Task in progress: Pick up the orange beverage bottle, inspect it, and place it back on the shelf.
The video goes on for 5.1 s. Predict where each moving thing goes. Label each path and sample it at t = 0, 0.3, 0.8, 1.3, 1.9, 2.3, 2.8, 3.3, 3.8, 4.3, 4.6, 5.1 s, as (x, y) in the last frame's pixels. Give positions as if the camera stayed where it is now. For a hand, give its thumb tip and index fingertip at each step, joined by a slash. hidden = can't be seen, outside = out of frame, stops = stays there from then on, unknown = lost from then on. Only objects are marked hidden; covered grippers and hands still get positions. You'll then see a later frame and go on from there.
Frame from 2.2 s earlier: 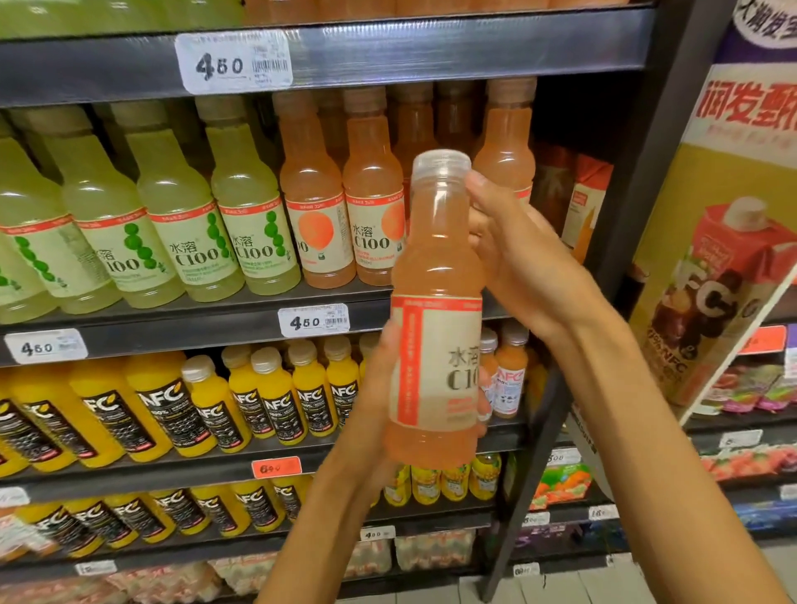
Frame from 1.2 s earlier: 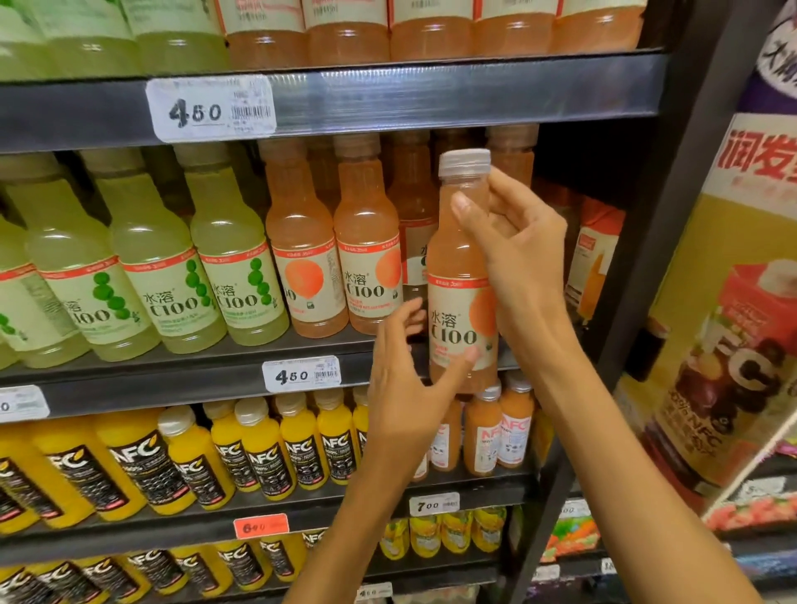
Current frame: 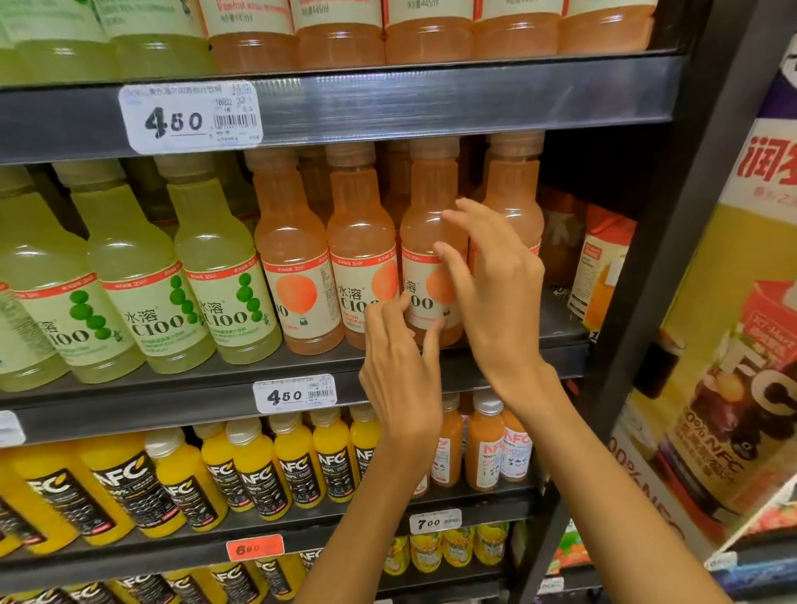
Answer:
orange C100 drink bottle: (514, 205) (514, 205) (514, 252) (530, 346) (526, 402) (500, 429) (510, 408) (523, 382) (518, 386) (503, 362) (513, 352) (523, 287)
left hand: (435, 323)/(408, 299) (436, 323)/(409, 299) (501, 344)/(467, 300) (523, 430)/(526, 390) (465, 423)/(567, 445) unknown
right hand: (443, 242)/(454, 209) (457, 240)/(465, 204) (486, 241)/(537, 202) (550, 231)/(498, 240) (563, 206)/(479, 239) (510, 266)/(478, 293) unknown

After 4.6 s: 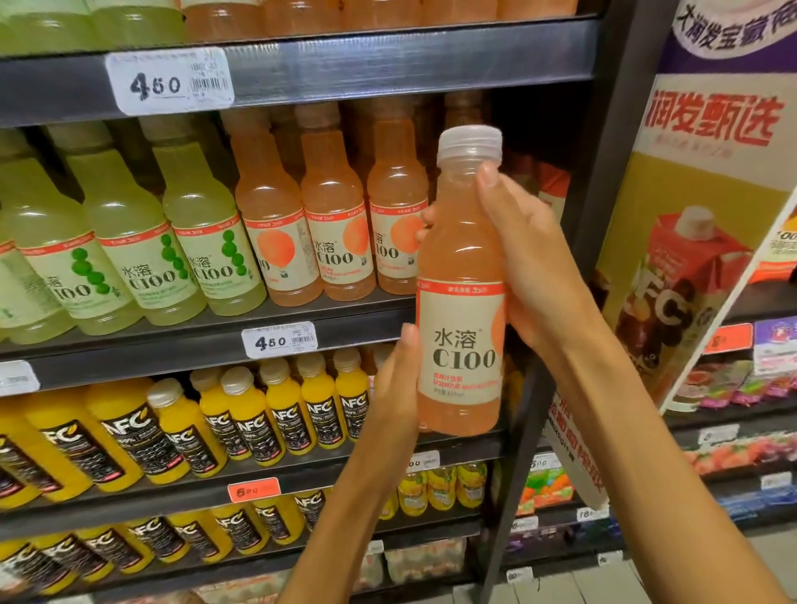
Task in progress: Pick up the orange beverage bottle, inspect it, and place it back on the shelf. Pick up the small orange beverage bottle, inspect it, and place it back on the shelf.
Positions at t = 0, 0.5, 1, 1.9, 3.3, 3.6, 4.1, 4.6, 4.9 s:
orange C100 drink bottle: (461, 286) (477, 238) (469, 212) (461, 203) (465, 218) stops
small orange NFC juice bottle: (488, 384) (488, 384) (488, 384) (488, 384) (486, 384) (487, 403) (467, 483) (450, 496) (439, 486)
left hand: (429, 329)/(467, 323) (493, 293)/(466, 265) (483, 289)/(433, 257) (467, 285)/(430, 260) (454, 407)/(451, 391) (488, 460)/(469, 399) (464, 512)/(468, 489) (429, 493)/(469, 508) (409, 482)/(471, 522)
right hand: (474, 170)/(436, 178) (486, 166)/(487, 148) (479, 157)/(478, 136) (468, 162)/(476, 156) (478, 368)/(497, 347) (489, 353)/(505, 324) (466, 383)/(456, 378) (453, 382)/(440, 397) (452, 375)/(425, 384)

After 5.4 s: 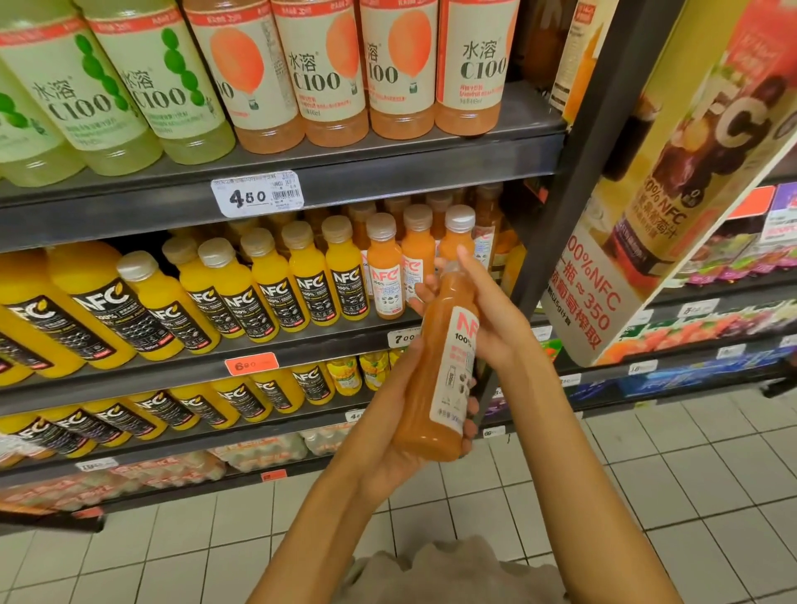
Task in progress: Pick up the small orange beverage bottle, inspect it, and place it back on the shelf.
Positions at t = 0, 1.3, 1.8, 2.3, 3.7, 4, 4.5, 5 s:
small orange NFC juice bottle: (442, 361) (433, 321) (449, 341) (447, 333) (486, 256) (484, 254) (493, 237) (493, 237)
small orange NFC juice bottle: (457, 237) (457, 237) (457, 237) (457, 237) (457, 237) (457, 237) (448, 244) (448, 304)
left hand: (427, 341)/(481, 376) (447, 370)/(430, 317) (438, 367)/(456, 353) (465, 363)/(449, 338) (490, 306)/(486, 286) (482, 305)/(485, 289) (445, 315)/(439, 288) (453, 334)/(449, 326)
right hand: (451, 248)/(425, 265) (423, 309)/(405, 264) (453, 230)/(428, 220) (455, 260)/(439, 247) (485, 228)/(496, 214) (483, 228)/(493, 216) (438, 241)/(451, 227) (454, 242)/(460, 231)

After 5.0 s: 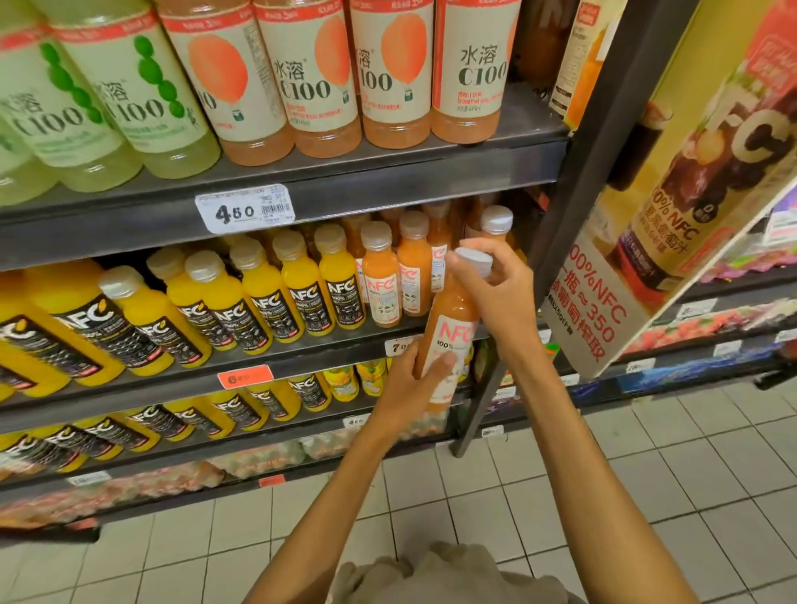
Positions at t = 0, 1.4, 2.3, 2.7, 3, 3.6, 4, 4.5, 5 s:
small orange NFC juice bottle: (450, 330) (424, 379) (418, 380) (425, 390) (428, 363) (449, 276) (448, 265) (442, 270) (456, 231)
left hand: (452, 348)/(448, 339) (400, 366)/(444, 369) (397, 356)/(470, 391) (408, 365)/(457, 378) (450, 388)/(444, 363) (453, 313)/(447, 318) (454, 307)/(450, 303) (447, 316)/(446, 303) (412, 322)/(403, 299)
right hand: (452, 255)/(458, 243) (433, 235)/(415, 256) (423, 256)/(408, 271) (423, 289)/(404, 310) (415, 274)/(410, 273) (445, 262)/(456, 229) (454, 248)/(459, 227) (438, 242)/(447, 245) (423, 264)/(427, 242)

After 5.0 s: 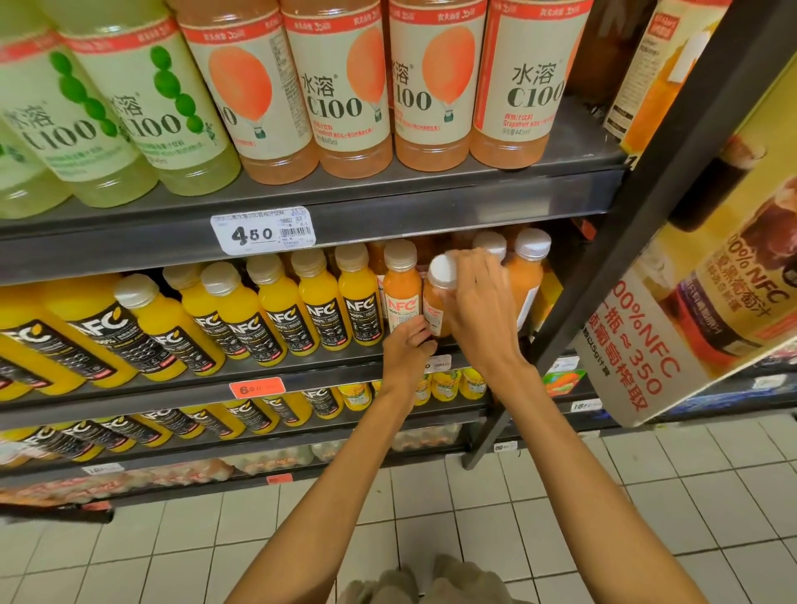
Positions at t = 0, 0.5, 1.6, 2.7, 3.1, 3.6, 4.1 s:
small orange NFC juice bottle: (437, 299) (453, 361) (414, 418) (439, 329) (437, 313) (440, 298) hidden
left hand: (432, 345)/(424, 319) (453, 394)/(446, 370) (391, 398)/(468, 450) (455, 368)/(434, 336) (447, 350)/(420, 337) (451, 349)/(428, 347) (416, 355)/(405, 338)
right hand: (449, 289)/(455, 265) (464, 283)/(478, 255) (422, 280)/(396, 301) (422, 321)/(430, 279) (428, 294)/(438, 259) (441, 281)/(456, 263) (393, 279)/(419, 279)

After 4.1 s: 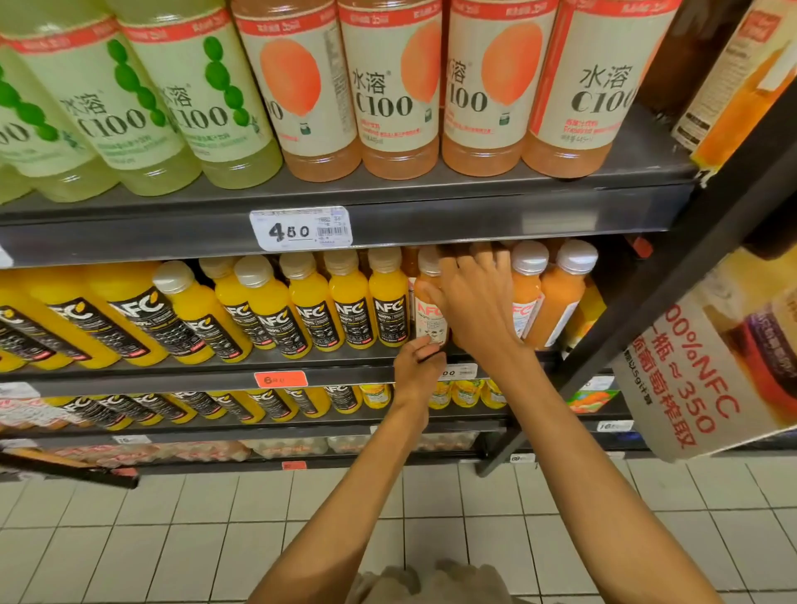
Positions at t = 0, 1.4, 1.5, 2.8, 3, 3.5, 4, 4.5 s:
small orange NFC juice bottle: (430, 301) (438, 460) (420, 460) (329, 411) (352, 412) (421, 327) (425, 310) (425, 300)
left hand: (441, 362)/(430, 343) (407, 432)/(464, 442) (390, 431)/(449, 437) (360, 437)/(361, 378) (370, 443)/(370, 397) (410, 365)/(410, 361) (417, 363)/(411, 346) (417, 355)/(415, 338)
right hand: (425, 283)/(451, 286) (426, 308)/(405, 329) (413, 306)/(402, 326) (347, 414)/(338, 341) (360, 365)/(370, 306) (421, 313)/(436, 274) (435, 288)/(442, 265) (441, 278)/(453, 274)

